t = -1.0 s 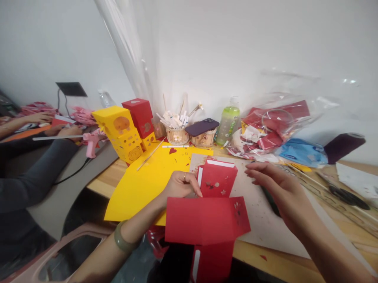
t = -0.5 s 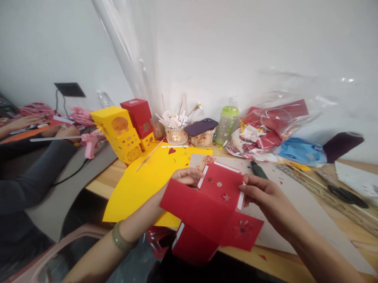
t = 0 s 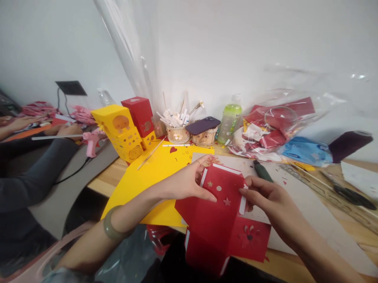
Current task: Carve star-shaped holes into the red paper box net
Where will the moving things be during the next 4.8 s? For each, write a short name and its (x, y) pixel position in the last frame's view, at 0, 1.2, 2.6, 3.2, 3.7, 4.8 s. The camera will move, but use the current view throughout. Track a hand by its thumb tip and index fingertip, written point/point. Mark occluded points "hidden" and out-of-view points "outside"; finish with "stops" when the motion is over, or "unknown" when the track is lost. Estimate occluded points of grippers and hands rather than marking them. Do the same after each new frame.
red paper box net: (214, 222) (216, 221) (216, 204) (247, 145) (213, 173) (214, 169)
left hand: (220, 201)/(220, 157) (214, 186)/(218, 178) (210, 179)/(212, 172) (220, 149)/(223, 149) (211, 193)/(216, 191) (212, 186)/(212, 189)
right hand: (236, 187)/(243, 196) (238, 187)/(243, 197) (253, 171)/(253, 175) (289, 171)/(285, 171) (280, 180)/(277, 181) (270, 173)/(268, 171)

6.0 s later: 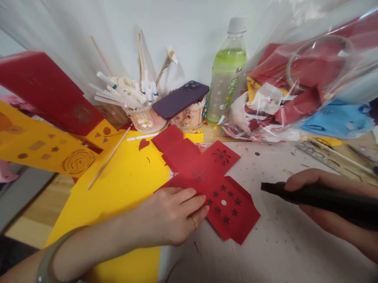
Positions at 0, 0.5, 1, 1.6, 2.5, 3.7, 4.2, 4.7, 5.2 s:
dark green craft knife: (328, 200) (328, 208) (300, 206) (269, 210) (260, 219) (260, 218) (263, 212) (263, 213) (264, 206)
left hand: (203, 212)/(206, 210) (203, 221)/(208, 214) (201, 226)/(210, 213) (198, 226)/(211, 212) (196, 224)/(210, 211) (196, 224)/(209, 212) (197, 222)/(209, 212) stops
right hand: (299, 194)/(289, 189) (267, 197)/(266, 197) (238, 199)/(246, 201) (224, 201)/(222, 204) (223, 204)/(220, 209) (223, 208)/(219, 214) (223, 207)/(221, 215) (224, 204)/(223, 212) (224, 198)/(225, 201)

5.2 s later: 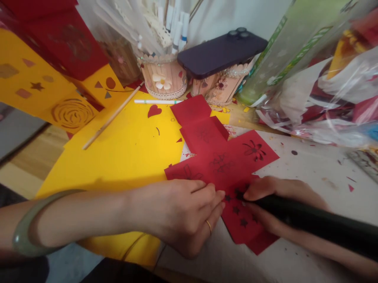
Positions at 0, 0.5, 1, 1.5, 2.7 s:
red paper box net: (220, 165) (213, 162) stops
dark green craft knife: (313, 222) (314, 225) (306, 221) (292, 225) (296, 225)
left hand: (215, 219)/(224, 206) (226, 228)/(234, 206) (228, 227)/(235, 206) (226, 228)/(234, 205) (227, 230)/(236, 205)
right hand: (250, 196)/(253, 201) (246, 191)/(249, 193) (241, 193)/(246, 193) (240, 195)/(244, 198) (238, 196)/(245, 199)

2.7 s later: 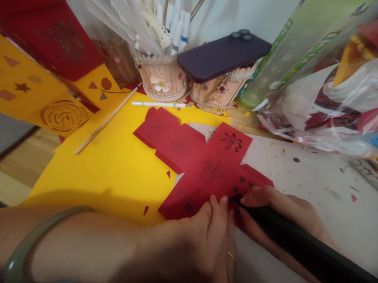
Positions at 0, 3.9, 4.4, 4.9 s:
red paper box net: (211, 170) (220, 168) (217, 174) (213, 184)
dark green craft knife: (301, 244) (347, 221) outside outside
left hand: (227, 245)/(236, 216) (225, 232)/(230, 218) (210, 184)/(232, 181) (213, 223)/(218, 176)
right hand: (239, 206)/(246, 211) (257, 187)/(257, 184) (288, 173)/(290, 170) (336, 178)/(329, 174)

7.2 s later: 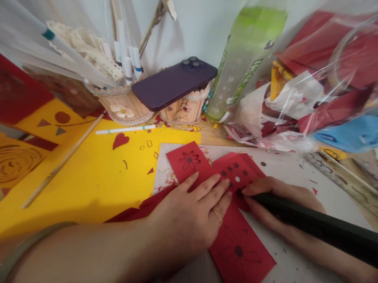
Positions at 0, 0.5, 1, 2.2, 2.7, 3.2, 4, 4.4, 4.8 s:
dark green craft knife: (314, 225) (312, 224) (310, 225) (311, 229) (312, 225) (311, 226) (313, 228) (321, 231) (335, 231)
right hand: (246, 197)/(243, 197) (246, 198)/(244, 199) (244, 199)/(243, 199) (250, 200)/(253, 204) (248, 197)/(249, 198) (245, 199)/(245, 201) (246, 201)/(245, 202) (244, 200)/(243, 202) (246, 198)/(247, 200)

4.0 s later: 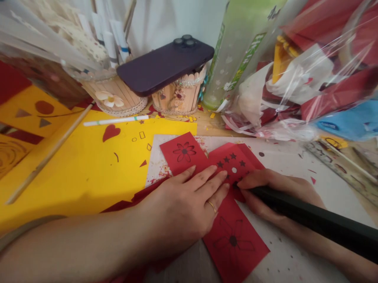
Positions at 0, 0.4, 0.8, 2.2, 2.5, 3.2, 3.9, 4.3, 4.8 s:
red paper box net: (202, 193) (202, 194) (201, 196) (211, 222) stops
dark green craft knife: (312, 218) (320, 221) (335, 220) (356, 241) (343, 252) (346, 256) (334, 246) (331, 245) (330, 238)
left hand: (214, 206)/(229, 184) (215, 207)/(230, 185) (218, 204)/(227, 183) (214, 204)/(229, 190) (219, 204)/(236, 185) stops
right hand: (243, 192)/(241, 193) (241, 190)/(240, 192) (243, 189)/(243, 190) (252, 191)/(250, 193) (251, 195)/(250, 197) (253, 199)/(254, 203) (250, 194)/(250, 196) (250, 195)/(252, 199) (251, 195)/(249, 195)

